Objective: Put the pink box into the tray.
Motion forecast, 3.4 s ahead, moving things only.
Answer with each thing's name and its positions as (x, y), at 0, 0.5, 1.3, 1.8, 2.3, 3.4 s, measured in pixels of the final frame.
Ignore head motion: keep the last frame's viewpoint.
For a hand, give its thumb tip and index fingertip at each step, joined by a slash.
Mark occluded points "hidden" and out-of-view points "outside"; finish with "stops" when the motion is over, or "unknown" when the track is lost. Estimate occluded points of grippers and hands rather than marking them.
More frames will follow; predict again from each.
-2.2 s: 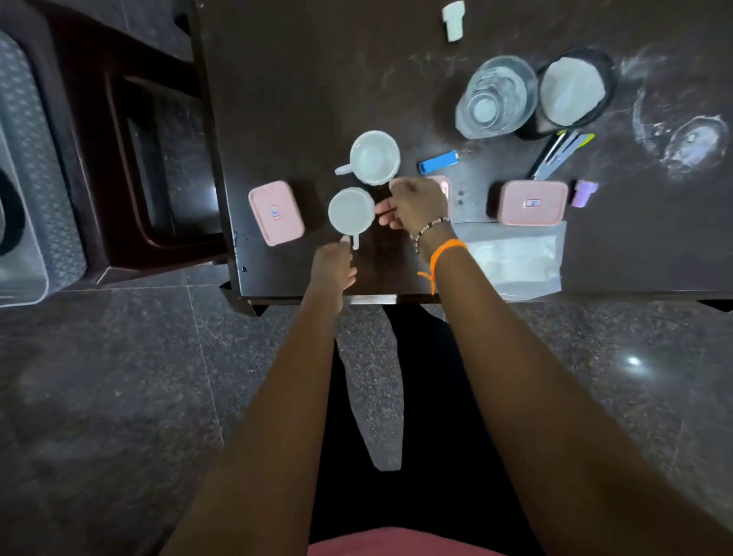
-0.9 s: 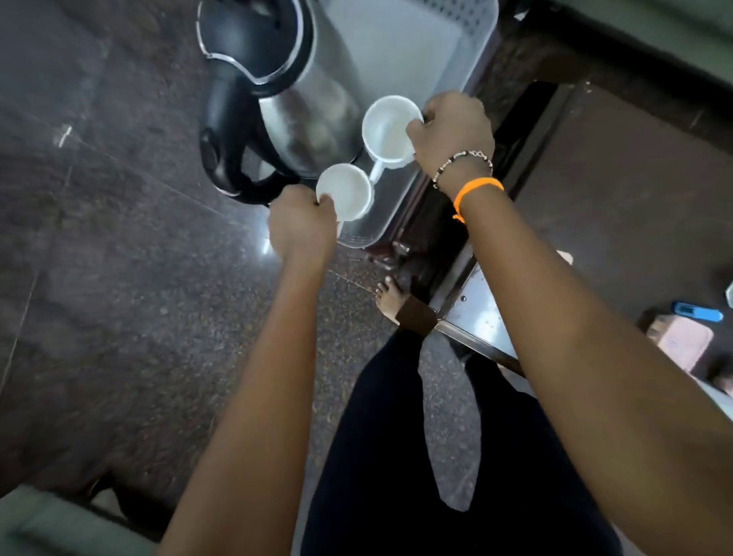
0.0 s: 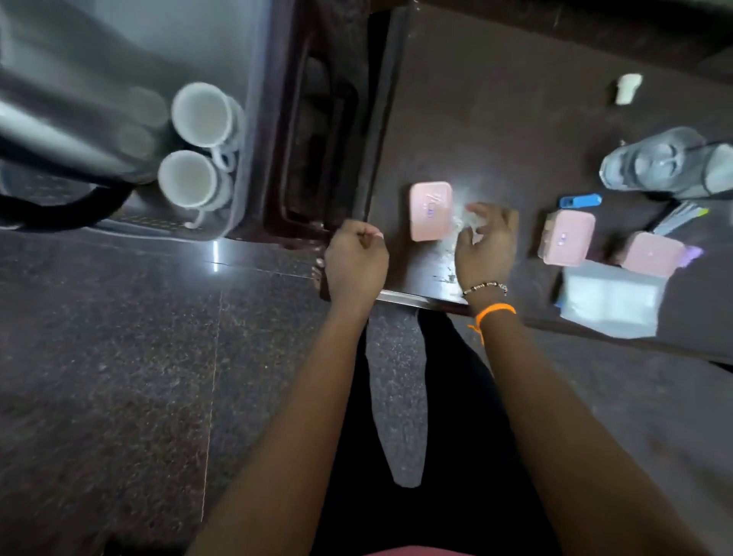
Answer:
pink-lidded box: (431, 211) (445, 210) (262, 103) (221, 11) (243, 66) (243, 66)
pink-lidded box: (567, 237) (565, 234) (359, 95) (254, 14) outside hidden
left hand: (371, 236)/(377, 234) (432, 237)/(420, 220) (250, 150)/(238, 129) (191, 41)/outside (194, 34)/(222, 3) (596, 221)/(601, 220)
right hand: (468, 230)/(467, 207) (543, 252)/(593, 240) (369, 113)/(379, 98) (243, 38)/(266, 26) (237, 38)/(232, 13) (648, 254)/(663, 247)

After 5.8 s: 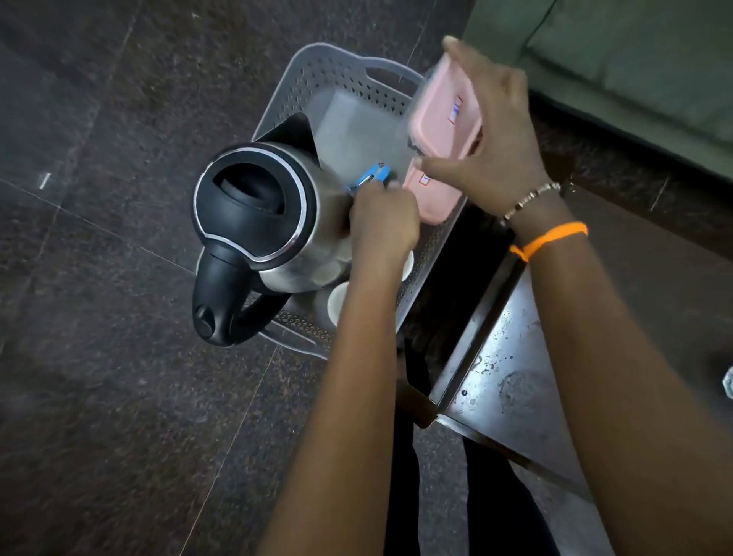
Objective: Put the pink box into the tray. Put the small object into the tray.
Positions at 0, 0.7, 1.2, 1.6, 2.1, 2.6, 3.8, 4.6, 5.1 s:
pink-lidded box: (447, 109) (348, 140) stops
small white stamp: outside outside outside outside outside (712, 334) (464, 291) (364, 183) (360, 184)
grey stapler with yellow tip: outside outside outside outside outside outside (565, 307) (409, 108) (389, 117)
left hand: (385, 192)/(391, 199) (396, 245)/(388, 215) (605, 359)/(611, 359) (729, 409)/outside outside (724, 343)/(730, 333) (481, 304)/(490, 289) (391, 212)/(391, 185) (396, 206)/(398, 184)
right hand: (422, 163)/(448, 47) (388, 128)/(377, 106) (641, 356)/(628, 338) outside outside outside (575, 342)/(574, 323) (446, 125)/(406, 115) (438, 110)/(412, 105)

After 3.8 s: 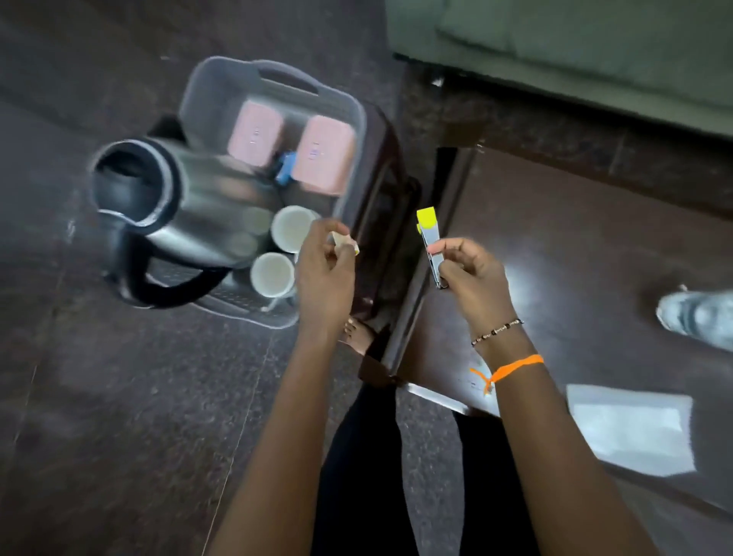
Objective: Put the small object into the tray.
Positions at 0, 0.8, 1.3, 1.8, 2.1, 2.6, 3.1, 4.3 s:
small white stamp: (345, 242) (268, 168) stops
grey stapler with yellow tip: (432, 243) (273, 95) (273, 106) stops
small purple stamp: outside outside outside outside outside outside (669, 384) (311, 199)
left hand: (347, 247)/(351, 232) (274, 184)/(280, 164) (277, 179)/(284, 161) (329, 219)/(340, 191) (476, 306)/(499, 288) (676, 387)/(685, 386) (644, 371)/(655, 368) (274, 250)/(278, 233)
right hand: (443, 272)/(428, 252) (298, 102)/(269, 100) (310, 94)/(294, 94) (397, 187)/(369, 174) (537, 322)/(516, 308) outside (702, 407)/(681, 384) (317, 203)/(309, 196)

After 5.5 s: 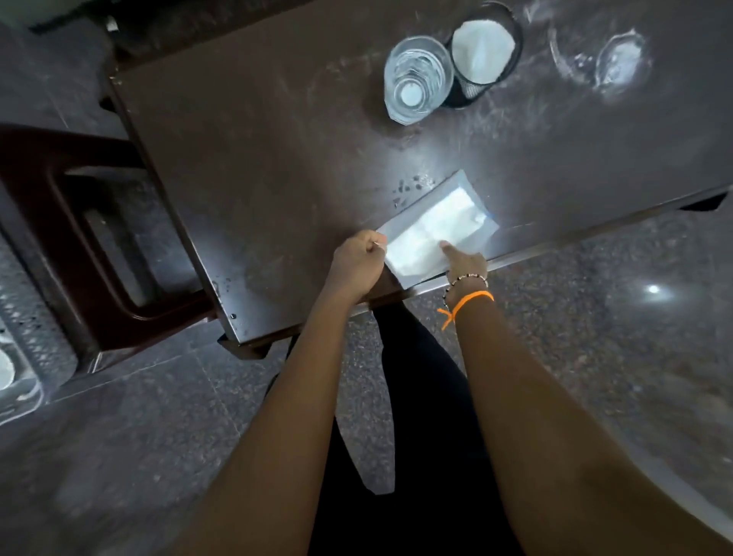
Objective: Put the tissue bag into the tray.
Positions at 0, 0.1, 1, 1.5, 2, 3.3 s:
white tissue bag: (436, 229) (426, 229) (226, 285) (24, 341) outside outside
left hand: (378, 249)/(387, 240) (378, 236)/(374, 217) (238, 294)/(228, 273) (88, 353)/(68, 324) outside (54, 280)/(45, 262)
right hand: (438, 241)/(446, 252) (432, 238)/(436, 236) (224, 240)/(253, 214) (92, 309)/(101, 264) outside (83, 239)/(59, 236)

